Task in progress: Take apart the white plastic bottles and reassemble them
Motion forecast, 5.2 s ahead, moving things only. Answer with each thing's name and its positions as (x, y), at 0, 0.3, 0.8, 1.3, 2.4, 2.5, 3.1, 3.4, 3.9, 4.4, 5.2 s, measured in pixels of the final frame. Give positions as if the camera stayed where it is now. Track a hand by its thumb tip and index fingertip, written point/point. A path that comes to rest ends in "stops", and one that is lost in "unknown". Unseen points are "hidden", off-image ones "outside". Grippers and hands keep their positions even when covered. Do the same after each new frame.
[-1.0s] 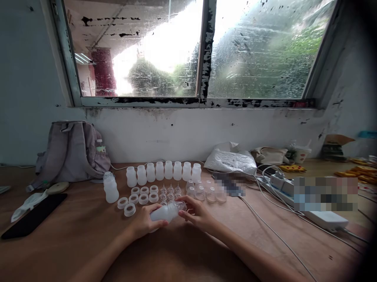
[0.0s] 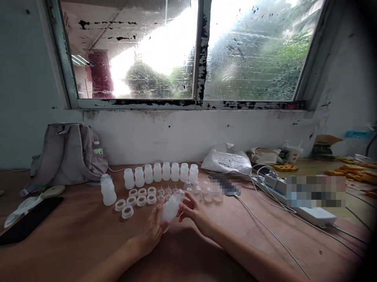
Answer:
white baby bottle with clear cap: (171, 208) (168, 209) (168, 210) (147, 183) (119, 182) stops
white plastic screw ring: (127, 211) (127, 211) (127, 211) (127, 211) (127, 211) (127, 211) (127, 211) (130, 210) (139, 211) (164, 217) (162, 222)
clear silicone nipple: hidden hidden hidden hidden (169, 204) (169, 204) (169, 204) (169, 204) (164, 213) (164, 216) (163, 219)
left hand: (167, 221)/(167, 201) (171, 227)/(166, 202) (162, 199)/(163, 186) (143, 170)/(142, 165) (119, 171)/(118, 167) (119, 171)/(118, 167) (121, 170)/(118, 162) (135, 205)/(133, 202) (140, 214)/(140, 213) (168, 224)/(165, 212) (161, 214)/(161, 218)
right hand: (180, 207)/(178, 197) (172, 221)/(171, 207) (171, 224)/(170, 211) (172, 221)/(171, 209) (172, 220)/(170, 211) (172, 219)/(170, 211) (173, 216)/(171, 210) (175, 204)/(174, 203) (168, 214)/(166, 212) (174, 207)/(168, 207) (173, 211)/(166, 207)

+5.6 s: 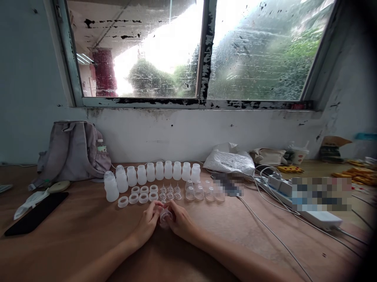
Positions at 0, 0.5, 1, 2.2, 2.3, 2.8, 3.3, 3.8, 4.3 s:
white plastic bottle body: (132, 176) (132, 176) (132, 176) (132, 176) (132, 176) (133, 176) (146, 202) (153, 205) (150, 206)
white plastic screw ring: (166, 218) (169, 211) (169, 211) (159, 205) (159, 204) (159, 203) (163, 201) (165, 199) (162, 203)
clear silicone nipple: (166, 215) (169, 211) (169, 210) (164, 206) (164, 205) (164, 205) (168, 201) stops
left hand: (161, 207)/(165, 209) (166, 225)/(169, 203) (165, 224)/(170, 203) (156, 203)/(157, 199) (152, 194)/(151, 188) (137, 175)/(136, 174) (148, 200)/(151, 198) (157, 212)/(156, 198) (148, 208)/(154, 198)
right hand: (169, 217)/(164, 210) (171, 211)/(169, 203) (171, 209)/(168, 204) (165, 207)/(165, 211) (166, 205)/(167, 210) (167, 205)/(167, 209) (171, 199)/(169, 201) (174, 199)/(171, 199) (171, 201)/(169, 202)

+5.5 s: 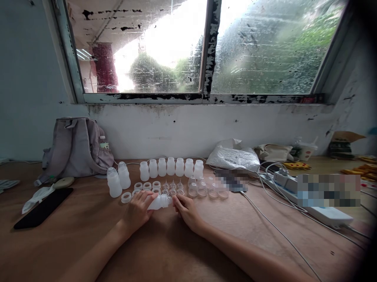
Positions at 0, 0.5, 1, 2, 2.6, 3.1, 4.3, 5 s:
white plastic bottle body: (155, 203) (155, 205) (159, 209) (165, 224) (175, 199) (201, 170) (185, 193) (182, 197)
white plastic screw ring: (165, 201) (166, 204) (169, 203) (172, 202) (175, 184) (198, 157) (173, 192) (169, 197)
clear silicone nipple: (170, 201) (170, 203) (173, 201) (175, 197) (175, 178) (197, 150) (167, 191) (164, 197)
clear plastic bottle cap: (193, 190) (193, 190) (193, 190) (193, 190) (193, 190) (193, 190) (158, 191) (161, 197)
left hand: (149, 206)/(158, 196) (152, 207)/(160, 196) (162, 217)/(165, 200) (169, 214)/(173, 213) (158, 206)/(163, 197) (159, 203)/(164, 199) (156, 191)/(155, 184) (161, 197)/(163, 190)
right hand: (174, 197)/(176, 209) (172, 198)/(177, 210) (168, 209)/(169, 197) (176, 203)/(169, 198) (173, 201)/(174, 191) (200, 169)/(198, 166) (185, 194)/(182, 189) (182, 201)/(179, 194)

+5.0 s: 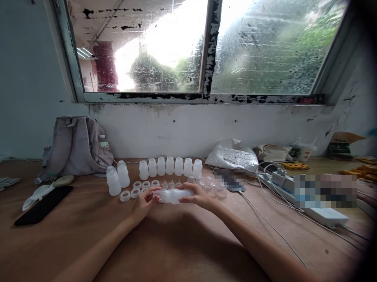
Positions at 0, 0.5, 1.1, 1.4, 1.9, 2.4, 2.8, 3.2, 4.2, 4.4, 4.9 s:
white plastic bottle body: (180, 196) (181, 197) (181, 198) (174, 193) (138, 166) (134, 172) stops
white plastic screw ring: (167, 196) (167, 198) (166, 198) (162, 186) (136, 156) (133, 163) stops
white plastic screw ring: (155, 191) (155, 191) (155, 191) (155, 191) (155, 191) (155, 191) (155, 191) (155, 193) (162, 201) stops
clear plastic bottle cap: (159, 196) (159, 198) (159, 198) (156, 183) (135, 152) (132, 159) stops
left hand: (159, 195)/(161, 189) (161, 198)/(162, 191) (161, 198)/(163, 191) (158, 183)/(158, 176) (140, 154)/(140, 149) (136, 162)/(136, 157) (137, 158)/(136, 152) (156, 194)/(157, 190) (164, 205)/(166, 195) (165, 207)/(168, 192) (162, 197)/(163, 199)
right hand: (180, 199)/(178, 192) (180, 202)/(177, 193) (178, 204)/(176, 194) (173, 201)/(171, 189) (175, 196)/(174, 196) (174, 202)/(174, 205) (175, 203)/(173, 204) (172, 205)/(169, 198) (172, 210)/(167, 196) stops

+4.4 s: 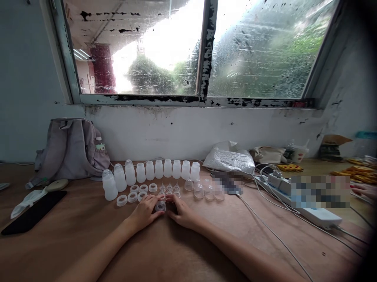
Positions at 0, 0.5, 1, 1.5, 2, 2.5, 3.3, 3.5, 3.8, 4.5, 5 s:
white plastic bottle body: (140, 172) (140, 172) (140, 172) (140, 172) (140, 172) (140, 172) (140, 172) (141, 174) (142, 175) (154, 199) (153, 205)
white plastic screw ring: (160, 206) (160, 208) (167, 209) (168, 211) (167, 209) (159, 206) (162, 209) (161, 208) (160, 205) (164, 211) (166, 200)
clear silicone nipple: (161, 204) (160, 205) (167, 207) (168, 209) (167, 208) (164, 205) (167, 208) (166, 207) (165, 204) (166, 207) (170, 197)
left hand: (163, 212)/(166, 196) (159, 202)/(160, 203) (163, 202)/(165, 200) (165, 216)/(168, 212) (164, 212)/(166, 210) (159, 204)/(161, 201) (143, 173)/(141, 165) (144, 171)/(143, 168) (146, 176)/(147, 174) (160, 205)/(158, 196) (158, 209)/(158, 197)
right hand: (171, 213)/(166, 199) (171, 214)/(165, 201) (171, 208)/(170, 205) (171, 211)/(172, 209) (169, 210)/(170, 209) (165, 205)/(166, 206) (169, 200)/(172, 213) (169, 200)/(171, 213) (167, 204)/(167, 206) (170, 201)/(170, 201) (173, 197)/(174, 199)

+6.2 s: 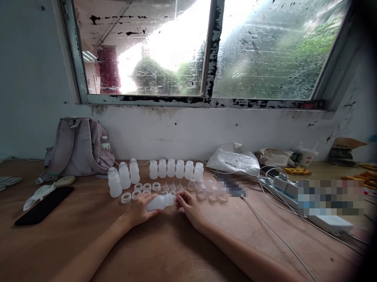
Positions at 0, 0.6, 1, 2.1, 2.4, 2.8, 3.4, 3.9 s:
white plastic bottle body: (156, 204) (156, 204) (155, 205) (158, 210) (159, 212) (161, 213) (161, 211) (161, 209)
white plastic screw ring: (169, 200) (169, 200) (168, 201) (171, 209) (172, 210) (176, 213) (174, 210) (175, 207)
clear silicone nipple: (174, 199) (174, 199) (173, 201) (177, 207) (177, 209) (181, 213) (181, 209) (181, 206)
left hand: (160, 211)/(159, 196) (160, 212)/(159, 196) (159, 212)/(160, 197) (164, 216)/(165, 204) (165, 220)/(166, 205) (166, 223)/(166, 205) (165, 221)/(165, 202) (165, 218)/(165, 200)
right hand: (178, 195)/(178, 198) (177, 196)/(176, 198) (176, 196)/(177, 202) (177, 200)/(177, 202) (176, 204)/(177, 210) (178, 199)/(179, 208) (174, 202)/(177, 218) (185, 188)/(191, 192)

